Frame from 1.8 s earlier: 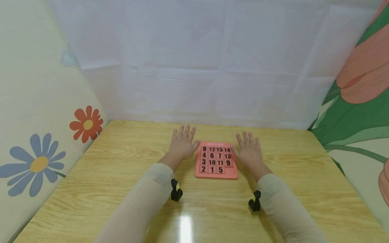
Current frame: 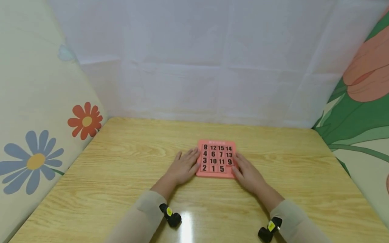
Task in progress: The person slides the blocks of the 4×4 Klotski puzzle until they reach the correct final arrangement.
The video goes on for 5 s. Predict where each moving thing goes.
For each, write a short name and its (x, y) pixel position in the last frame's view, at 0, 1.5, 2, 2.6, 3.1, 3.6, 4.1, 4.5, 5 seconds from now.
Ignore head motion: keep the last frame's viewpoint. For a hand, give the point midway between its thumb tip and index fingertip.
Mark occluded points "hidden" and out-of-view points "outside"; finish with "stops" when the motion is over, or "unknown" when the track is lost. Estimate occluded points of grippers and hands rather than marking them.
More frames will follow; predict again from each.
right hand: (219, 160) (217, 166) (217, 171) (218, 173) (218, 162) (216, 158) (216, 162) stops

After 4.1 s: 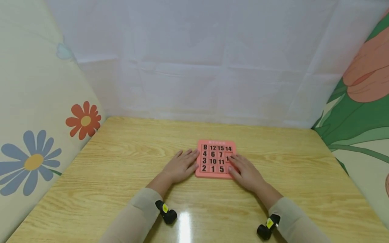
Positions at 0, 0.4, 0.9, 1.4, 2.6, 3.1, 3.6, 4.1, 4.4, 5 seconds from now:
right hand: (216, 162) (216, 165) (218, 163) (215, 154) (214, 157) (215, 160) (212, 157) (203, 153) (203, 153) (208, 153)

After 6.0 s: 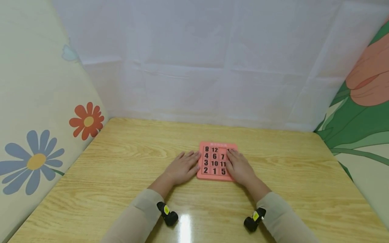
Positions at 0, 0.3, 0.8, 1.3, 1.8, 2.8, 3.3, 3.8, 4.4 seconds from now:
pink number 12 tile: (215, 150) (215, 150) (216, 149) (219, 150) (223, 150) stops
pink number 8 tile: (207, 149) (207, 149) (207, 149) (207, 149) (207, 149) (207, 149) (209, 149) (214, 149) (215, 150)
right hand: (213, 154) (209, 154) (199, 153) (203, 153) (206, 153) (196, 155) (195, 154) (200, 154) (202, 155)

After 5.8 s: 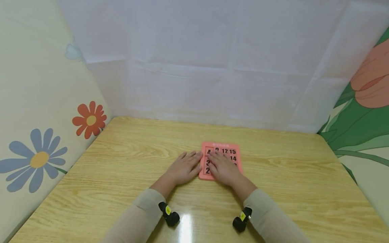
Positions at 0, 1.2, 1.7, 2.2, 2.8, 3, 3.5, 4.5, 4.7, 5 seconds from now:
right hand: (195, 158) (198, 161) (195, 168) (195, 165) (195, 161) (195, 160) (195, 165) (195, 176) (195, 175) (195, 172)

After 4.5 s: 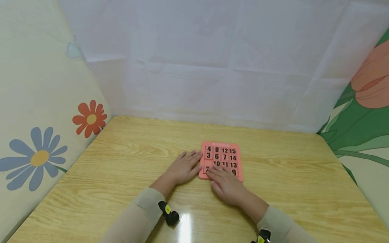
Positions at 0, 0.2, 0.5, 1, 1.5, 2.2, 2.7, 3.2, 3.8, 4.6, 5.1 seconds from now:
right hand: (195, 176) (195, 174) (195, 172) (195, 168) (198, 169) unknown

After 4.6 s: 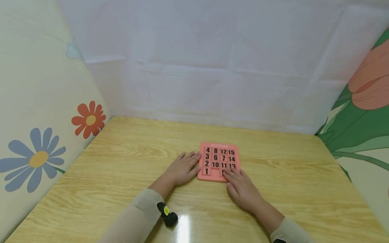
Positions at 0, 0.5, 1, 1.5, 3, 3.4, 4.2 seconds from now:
pink number 5 tile: (224, 173) (219, 173) (217, 172) stops

